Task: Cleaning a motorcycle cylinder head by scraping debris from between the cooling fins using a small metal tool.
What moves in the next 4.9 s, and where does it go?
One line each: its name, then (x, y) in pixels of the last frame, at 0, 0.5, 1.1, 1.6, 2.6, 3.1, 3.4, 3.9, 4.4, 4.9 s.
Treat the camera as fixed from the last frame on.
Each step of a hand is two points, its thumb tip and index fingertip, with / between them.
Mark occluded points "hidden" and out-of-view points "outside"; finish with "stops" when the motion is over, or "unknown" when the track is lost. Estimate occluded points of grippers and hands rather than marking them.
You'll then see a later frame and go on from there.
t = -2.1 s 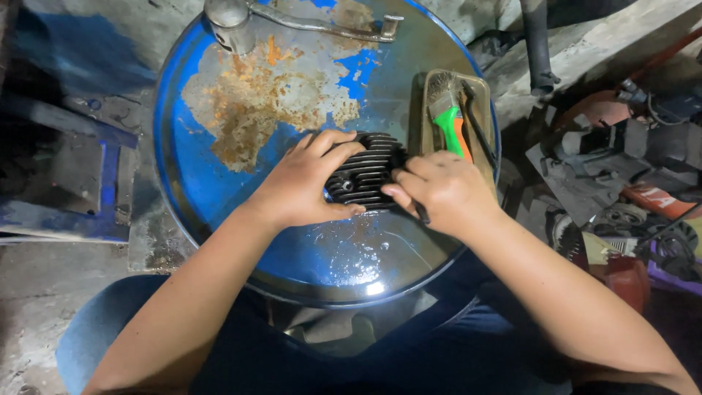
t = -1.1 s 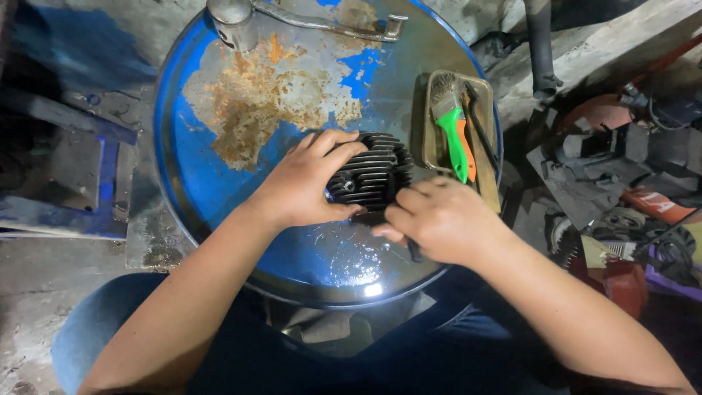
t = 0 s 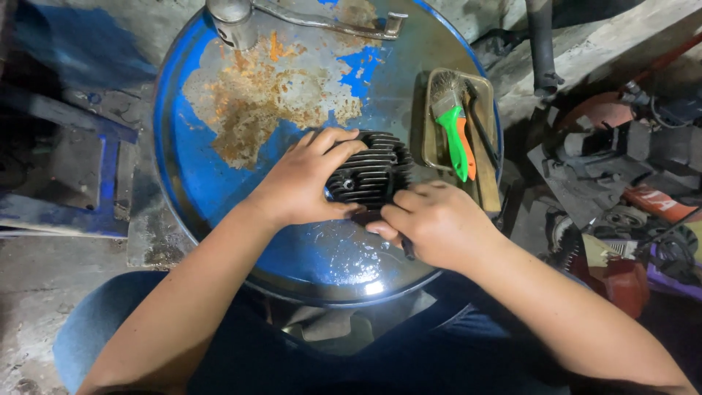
thin dark metal scraping tool: (403, 226) (411, 220) (415, 206) (398, 225) (416, 222) (421, 213) (425, 209) (434, 196) (429, 196) (428, 198)
left hand: (354, 210)/(364, 148) (355, 210)/(365, 148) (359, 210)/(365, 149) (355, 209)/(365, 149) (357, 212)/(364, 149) (357, 212)/(363, 148) (355, 206)/(361, 143) (356, 207)/(360, 143) (361, 225)/(370, 135) (364, 206)/(373, 137)
right hand: (378, 225)/(395, 221) (381, 219)/(404, 222) (390, 199)/(408, 197) (374, 222)/(394, 223) (389, 218)/(412, 216) (396, 207)/(405, 203) (398, 202)/(408, 200) (409, 186)/(413, 191) (405, 187)/(408, 188) (401, 190)/(408, 194)

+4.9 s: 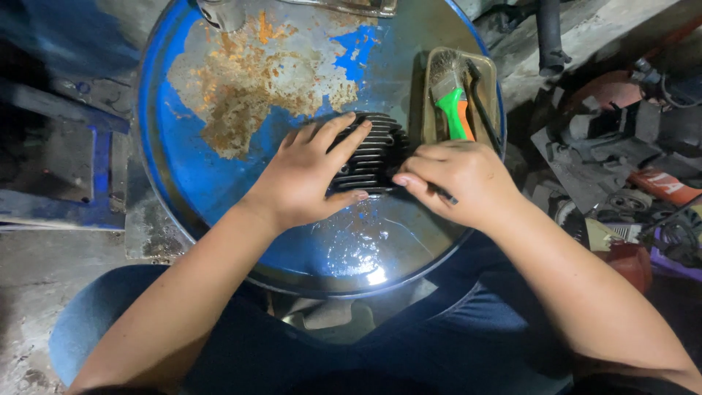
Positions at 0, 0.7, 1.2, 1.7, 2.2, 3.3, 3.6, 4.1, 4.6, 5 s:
thin dark metal scraping tool: (428, 185) (412, 205) (409, 203) (418, 183) (404, 195) (416, 190) (410, 205) (413, 196) (407, 183) (414, 187)
right hand: (399, 178)/(407, 181) (386, 201)/(402, 195) (380, 205)/(405, 197) (392, 178)/(411, 174) (375, 198)/(398, 190) (389, 185)/(409, 180) (384, 209)/(407, 204) (385, 200)/(409, 190) (383, 184)/(407, 179) (389, 187)/(413, 178)

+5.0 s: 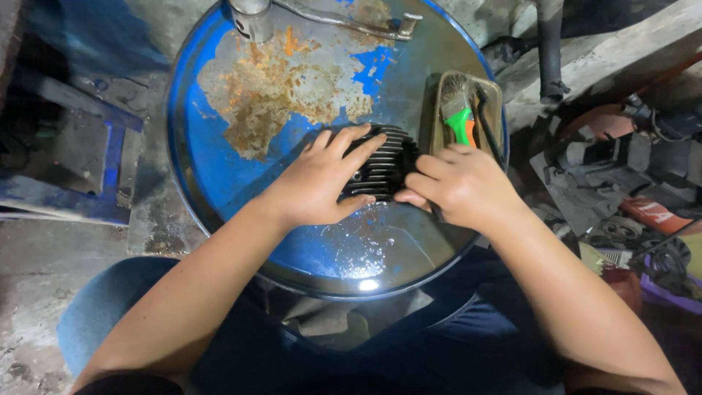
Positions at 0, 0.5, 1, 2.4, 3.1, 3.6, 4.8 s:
thin dark metal scraping tool: (424, 196) (412, 200) (414, 210) (475, 156) (422, 198) (429, 191) (487, 129)
right hand: (402, 194)/(423, 188) (389, 198)/(408, 193) (389, 211)/(410, 209) (452, 151)/(457, 156) (398, 186)/(418, 190) (407, 179)/(424, 181) (481, 116)/(487, 135)

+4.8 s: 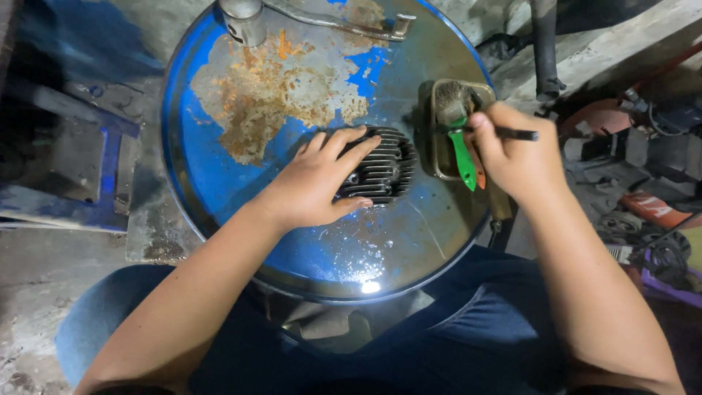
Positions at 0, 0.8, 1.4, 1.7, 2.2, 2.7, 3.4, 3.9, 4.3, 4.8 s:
thin dark metal scraping tool: (483, 131) (460, 158) (488, 144) (463, 153) (452, 165) (448, 170) (447, 172) (448, 169) (457, 164) (459, 163)
right hand: (476, 118)/(483, 136) (451, 157)/(460, 151) (464, 145)/(467, 143) (449, 147)/(443, 143) (436, 170)/(432, 162) (430, 170)/(425, 166) (430, 174)/(424, 170) (429, 173)/(424, 168) (439, 166)/(432, 160) (440, 163)/(435, 159)

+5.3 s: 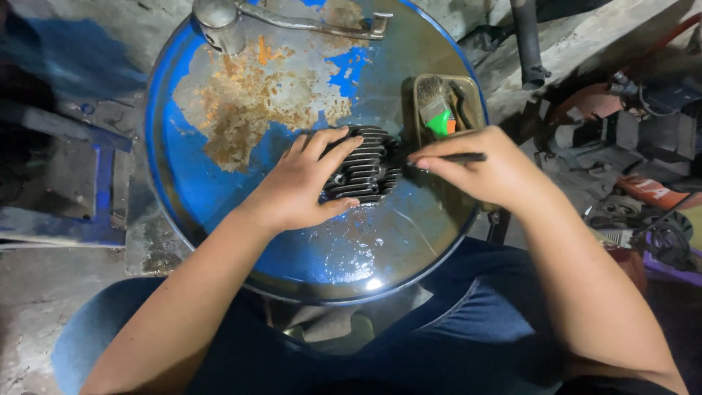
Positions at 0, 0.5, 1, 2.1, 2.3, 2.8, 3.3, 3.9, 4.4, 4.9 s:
thin dark metal scraping tool: (437, 160) (437, 160) (443, 156) (437, 160) (440, 160) (446, 150) (440, 154) (452, 148) (436, 156) (436, 153)
right hand: (415, 164)/(409, 160) (419, 165)/(413, 163) (425, 158)/(419, 156) (418, 165)/(416, 162) (419, 166)/(419, 163) (429, 154)/(424, 154) (422, 161)/(416, 157) (438, 152)/(431, 149) (417, 159)/(408, 156) (421, 154)/(415, 154)

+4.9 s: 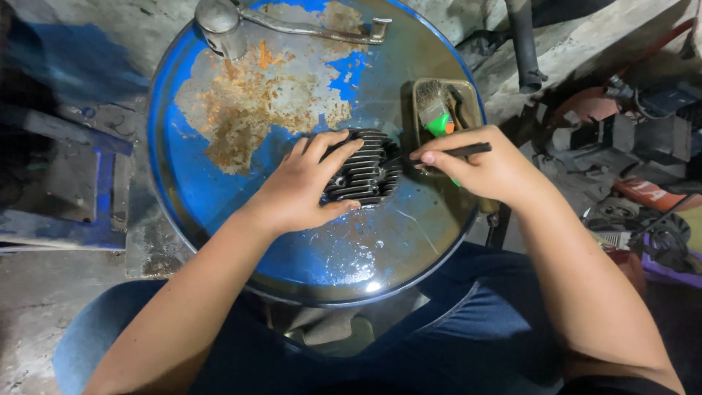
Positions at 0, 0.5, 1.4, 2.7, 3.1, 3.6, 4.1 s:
right hand: (422, 156)/(416, 156) (441, 142)/(428, 156) (450, 147)/(432, 161) (456, 148)/(438, 161) (449, 147)/(429, 160) (465, 142)/(443, 154) (453, 148)/(435, 162)

